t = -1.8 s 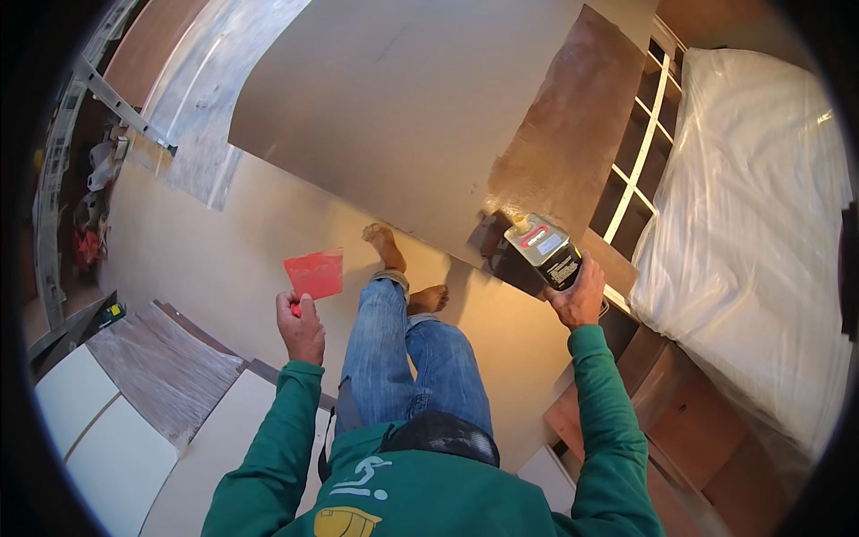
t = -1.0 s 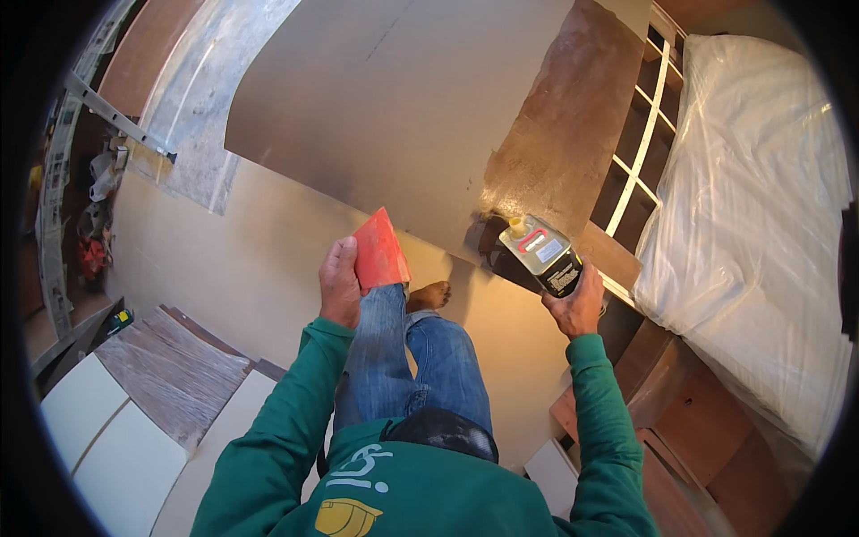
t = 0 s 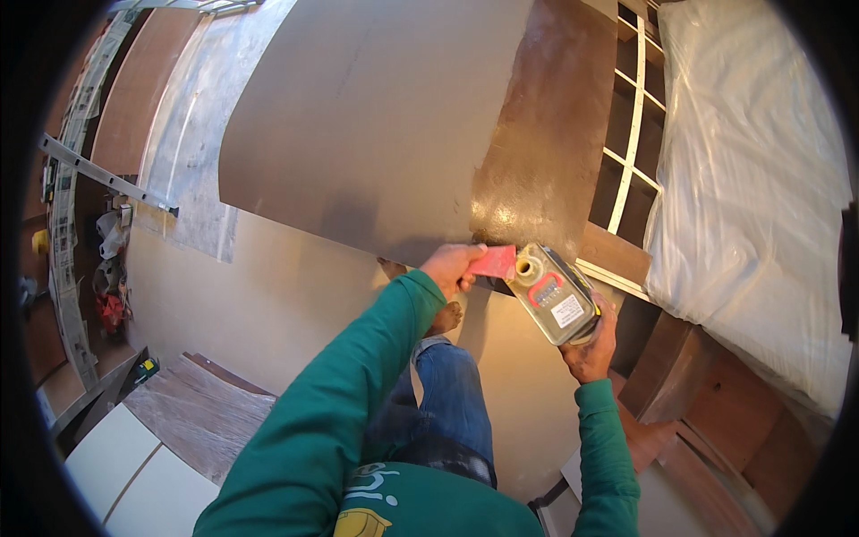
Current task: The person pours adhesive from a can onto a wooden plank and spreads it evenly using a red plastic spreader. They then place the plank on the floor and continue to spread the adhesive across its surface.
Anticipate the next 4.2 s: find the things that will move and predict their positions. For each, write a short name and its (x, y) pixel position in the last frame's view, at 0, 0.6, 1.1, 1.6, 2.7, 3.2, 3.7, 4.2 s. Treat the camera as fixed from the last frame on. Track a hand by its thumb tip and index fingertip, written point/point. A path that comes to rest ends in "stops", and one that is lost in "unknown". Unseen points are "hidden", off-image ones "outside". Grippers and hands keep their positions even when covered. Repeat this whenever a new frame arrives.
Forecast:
black and yellow adhesive can: (556, 295) (534, 168) (491, 77) (476, 104) (463, 77) stops
red plastic spreader: (493, 263) (430, 261) (408, 259) (412, 248) (518, 207) (489, 231) (475, 202) (459, 253)
small red can cap: hidden hidden hidden (385, 262) (465, 336) (479, 380) (492, 393) (513, 383)
left hand: (484, 246)/(483, 260) (422, 265)/(417, 269) (394, 262)/(394, 267) (403, 257)/(402, 262) (482, 325)/(468, 323) (485, 373)/(466, 368) (498, 387)/(485, 383) (516, 377)/(506, 373)
right hand: (559, 332)/(596, 298) (525, 187)/(569, 169) (463, 77)/(506, 81) (434, 106)/(485, 112) (527, 223)/(524, 218) (505, 242)/(496, 229) (490, 207)/(488, 203) (479, 259)/(471, 250)

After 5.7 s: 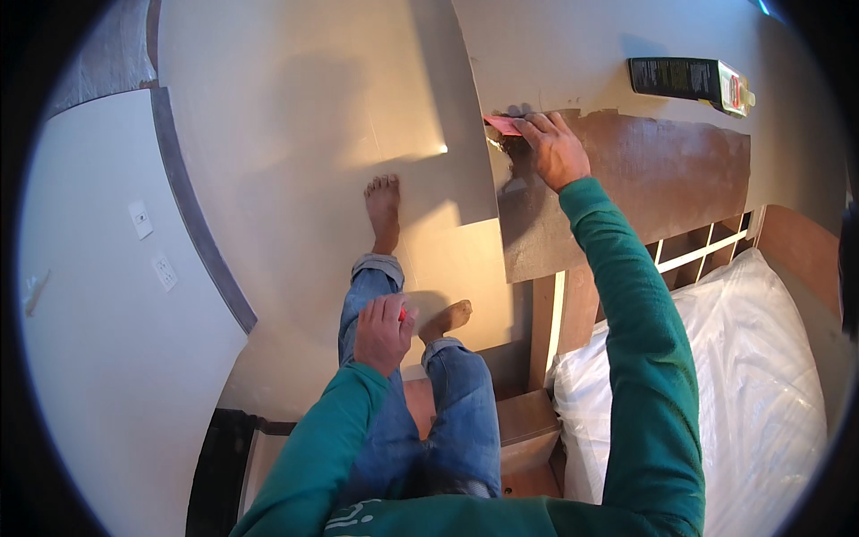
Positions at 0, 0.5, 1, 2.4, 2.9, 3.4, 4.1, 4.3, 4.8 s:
red plastic spreader: (505, 125) (527, 193) (565, 196) (581, 126) (499, 131) (495, 135) (523, 258) (557, 218) (525, 297)
small red can cap: (403, 315) (406, 314) (400, 311) (400, 286) (398, 293) (405, 316) (413, 341) (416, 343) (395, 333)
left hand: (411, 310)/(403, 299) (416, 313)/(407, 302) (413, 309)/(403, 297) (412, 288)/(404, 275) (411, 292)/(402, 282) (416, 315)/(406, 304) (423, 338)/(413, 330) (425, 339)/(416, 333) (405, 329)/(395, 321)
right hand: (532, 141)/(517, 120) (552, 212)/(540, 187) (576, 221)/(573, 201) (583, 150)/(585, 140) (517, 158)/(516, 148) (524, 148)/(509, 134) (548, 265)/(538, 252) (573, 241)/(563, 223) (529, 312)/(527, 296)

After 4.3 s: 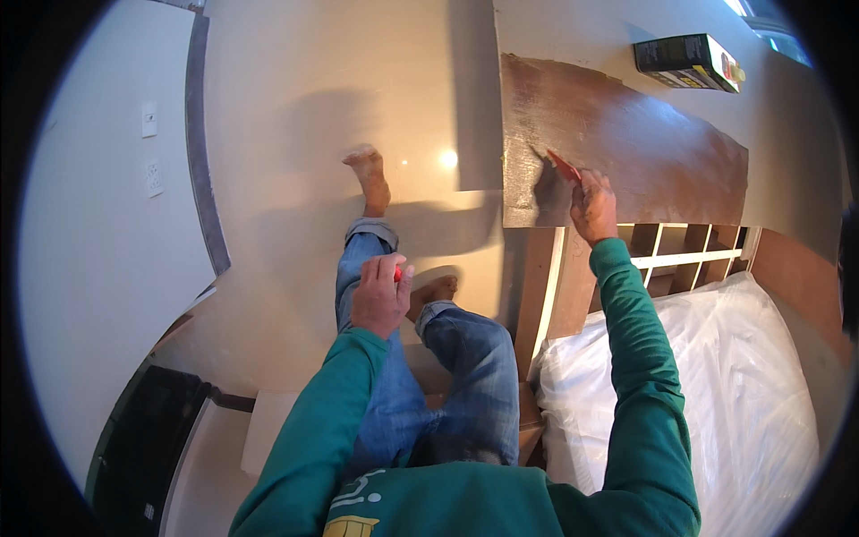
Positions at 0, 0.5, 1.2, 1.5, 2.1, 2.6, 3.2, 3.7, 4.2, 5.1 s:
red plastic spreader: (564, 168) (524, 247) (492, 189) (486, 157) (588, 190) (484, 247) (501, 174) (578, 104) (576, 83) (596, 220)
small red can cap: (399, 273) (378, 252) (293, 167) (296, 159) (317, 201) (317, 174) (308, 148) (342, 155) (409, 282) (441, 324)
left hand: (409, 270)/(400, 261) (390, 247)/(380, 238) (311, 169)/(303, 164) (311, 161)/(301, 158) (329, 199)/(319, 198) (329, 175)/(318, 174) (324, 147)/(315, 148) (356, 152)/(347, 153) (422, 273)/(411, 272) (452, 314)/(442, 313)
right hand: (579, 193)/(569, 173) (528, 265)/(527, 246) (485, 184)/(496, 187) (481, 151)/(493, 152) (581, 211)/(583, 203) (469, 237)/(481, 246) (488, 170)/(496, 179) (584, 127)/(586, 111) (587, 113)/(575, 82) (615, 227)/(605, 216)

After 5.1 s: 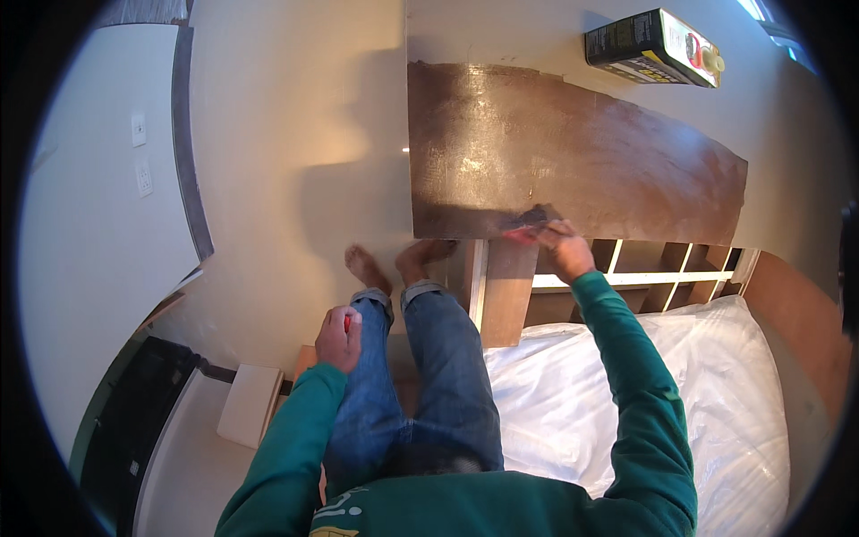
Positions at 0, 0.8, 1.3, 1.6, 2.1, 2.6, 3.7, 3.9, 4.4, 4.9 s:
red plastic spreader: (523, 232) (636, 157) (528, 109) (418, 122) (679, 220) (439, 89) (436, 187) (410, 228) (657, 327) (479, 389)
small red can cap: (348, 324) (360, 310) (376, 290) (371, 278) (372, 262) (382, 282) (383, 305) (369, 316) (264, 368) (141, 340)
left hand: (357, 316)/(352, 314) (371, 305)/(365, 297) (386, 286)/(381, 278) (380, 274)/(376, 267) (382, 257)/(380, 248) (394, 276)/(390, 269) (391, 299)/(387, 292) (379, 312)/(374, 303) (269, 369)/(263, 358) (146, 341)/(143, 329)
right hand: (546, 241)/(534, 229) (637, 168)/(640, 158) (522, 127)/(529, 116) (440, 128)/(429, 117) (674, 223)/(674, 219) (452, 112)/(457, 98) (441, 215)/(453, 194) (433, 234)/(430, 219) (651, 342)/(651, 337) (480, 402)/(482, 397)

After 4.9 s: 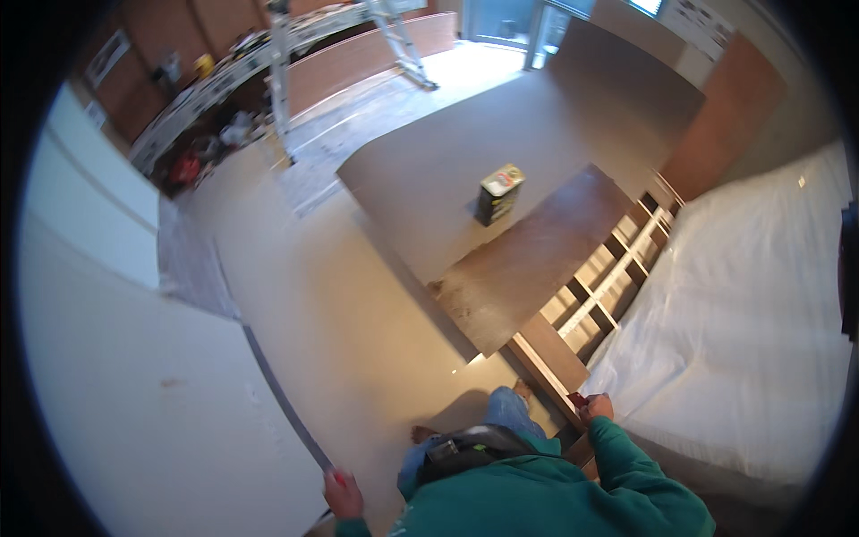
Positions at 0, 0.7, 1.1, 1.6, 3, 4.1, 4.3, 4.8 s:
red plastic spreader: (578, 403) (541, 338) (492, 405) (395, 468) (234, 357) (235, 392) (216, 373) (220, 360)
small red can cap: (341, 478) hidden hidden (275, 237) (421, 194) hidden hidden hidden
left hand: (348, 473)/(341, 472) (358, 227)/(358, 175) (235, 223)/(236, 233) (282, 219)/(279, 243) (430, 193)/(428, 197) (493, 203)/(479, 184) (495, 212)/(483, 188) (492, 204)/(481, 184)
right hand: (586, 407)/(586, 407) (539, 328)/(550, 330) (497, 394)/(500, 410) (401, 466)/(401, 480) (229, 346)/(224, 344) (230, 383)/(225, 378) (220, 367)/(215, 362) (213, 351)/(210, 346)

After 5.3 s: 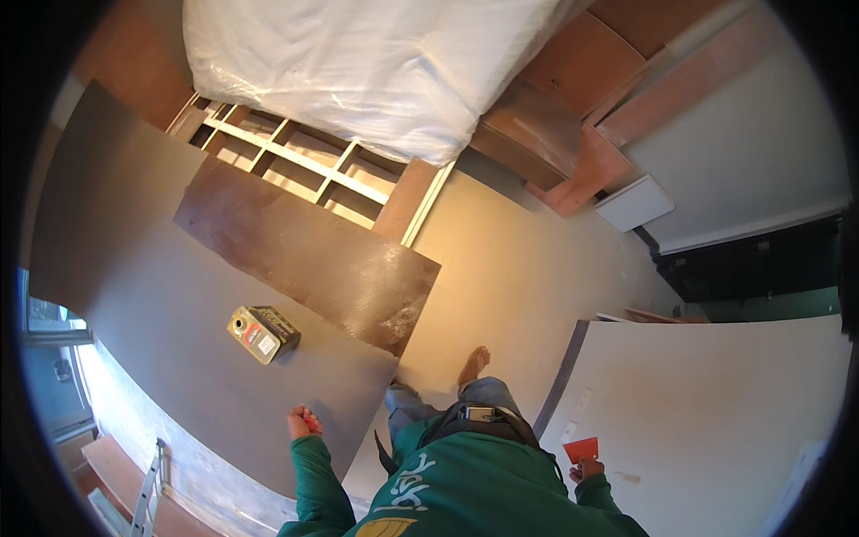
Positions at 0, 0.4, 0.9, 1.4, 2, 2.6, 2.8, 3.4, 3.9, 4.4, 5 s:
red plastic spreader: (581, 451) (612, 388) (598, 274) (615, 244) (605, 208) (528, 167) (499, 162) (415, 176) (399, 179) stops
small red can cap: (311, 423) (393, 349) (417, 386) hidden hidden hidden hidden (563, 380) (571, 366) (579, 349) (489, 311)
left hand: (298, 405)/(299, 405) (386, 341)/(384, 334) (408, 368)/(409, 370) (404, 298)/(403, 300) (472, 311)/(472, 321) (515, 376)/(519, 377) (501, 378)/(501, 382) (558, 364)/(551, 382) (578, 333)/(576, 350) (569, 334)/(568, 350) (472, 305)/(470, 304)
right hand: (582, 459)/(580, 462) (608, 399)/(606, 401) (600, 289)/(601, 291) (619, 260)/(616, 263) (612, 216)/(609, 219) (539, 164)/(538, 165) (511, 164)/(509, 164) (431, 185)/(430, 185) (412, 186)/(411, 186) (415, 188)/(420, 193) (473, 189)/(476, 193)

